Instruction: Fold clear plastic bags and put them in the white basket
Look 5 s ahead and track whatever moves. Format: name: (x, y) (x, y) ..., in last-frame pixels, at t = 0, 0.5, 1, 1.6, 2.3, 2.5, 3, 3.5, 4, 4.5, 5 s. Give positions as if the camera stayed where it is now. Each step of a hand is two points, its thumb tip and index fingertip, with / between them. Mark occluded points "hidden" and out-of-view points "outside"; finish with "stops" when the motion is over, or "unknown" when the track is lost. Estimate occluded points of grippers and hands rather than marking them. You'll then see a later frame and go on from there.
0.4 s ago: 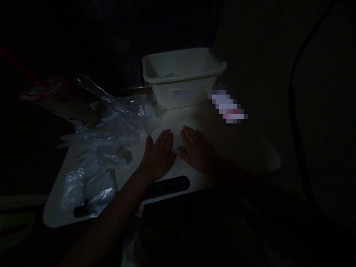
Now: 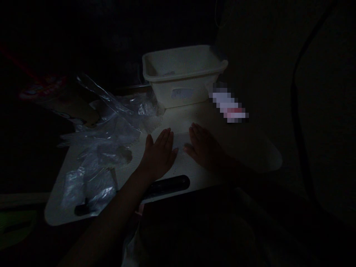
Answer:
small clear plastic bag: (181, 141) (183, 142) (183, 143) (183, 143) (183, 142) (183, 142) (183, 142) (183, 143) (184, 144) (184, 149) (189, 137)
right hand: (183, 148)/(188, 130) (191, 145)/(195, 128) stops

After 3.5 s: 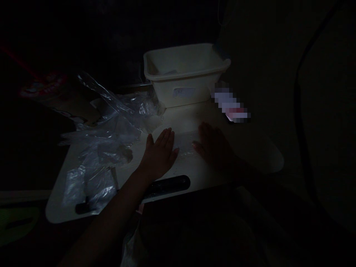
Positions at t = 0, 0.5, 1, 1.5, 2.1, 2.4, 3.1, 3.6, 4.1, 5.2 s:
small clear plastic bag: (184, 143) (184, 144) (185, 149) (189, 137) (182, 137) (183, 138) (184, 134) (184, 134) (187, 139) (187, 140)
left hand: (177, 150)/(175, 134) (177, 136)/(176, 136) (174, 145)/(173, 147) (174, 137)/(170, 133) (179, 151)/(165, 133) (177, 138)/(177, 134) (181, 131)/(179, 132) (178, 133)/(178, 133) (173, 139)/(179, 138) (173, 135)/(179, 132)

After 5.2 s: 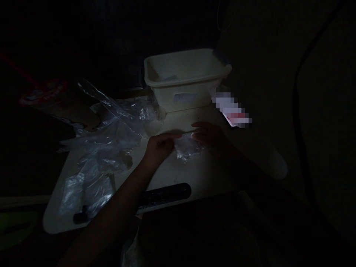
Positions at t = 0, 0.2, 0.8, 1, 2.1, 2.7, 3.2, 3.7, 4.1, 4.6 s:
left hand: (174, 141)/(180, 138) (177, 139)/(181, 128) (189, 151)/(186, 134) (190, 152)/(186, 135) (187, 154)/(184, 136) (185, 153)/(184, 136) stops
right hand: (193, 138)/(191, 128) (193, 138)/(191, 128) (196, 136)/(193, 128) (199, 134)/(196, 127) unknown

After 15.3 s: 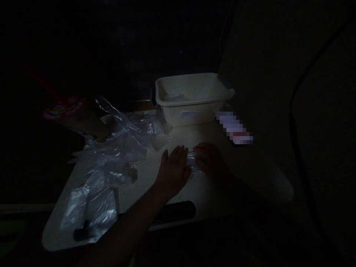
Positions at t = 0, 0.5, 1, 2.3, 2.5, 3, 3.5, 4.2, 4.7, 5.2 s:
small clear plastic bag: (192, 161) (194, 166) (190, 163) (187, 161) (187, 162) (187, 160) (187, 158) (185, 136) (180, 71) (177, 85)
left hand: (189, 167)/(189, 151) (190, 167)/(190, 150) (182, 154)/(183, 156) (178, 151)/(180, 153) (179, 151)/(180, 153) (179, 150)/(181, 150) (178, 151)/(179, 155) (165, 146)/(169, 141) (169, 147)/(173, 138) (136, 118)/(138, 112)
right hand: (196, 157)/(192, 152) (196, 155)/(195, 156) (191, 153)/(190, 151) (192, 147)/(191, 151) (192, 147)/(191, 151) (192, 150)/(191, 153) (192, 148)/(191, 149) (195, 125)/(195, 127) (187, 62)/(192, 66) (182, 72)/(181, 75)

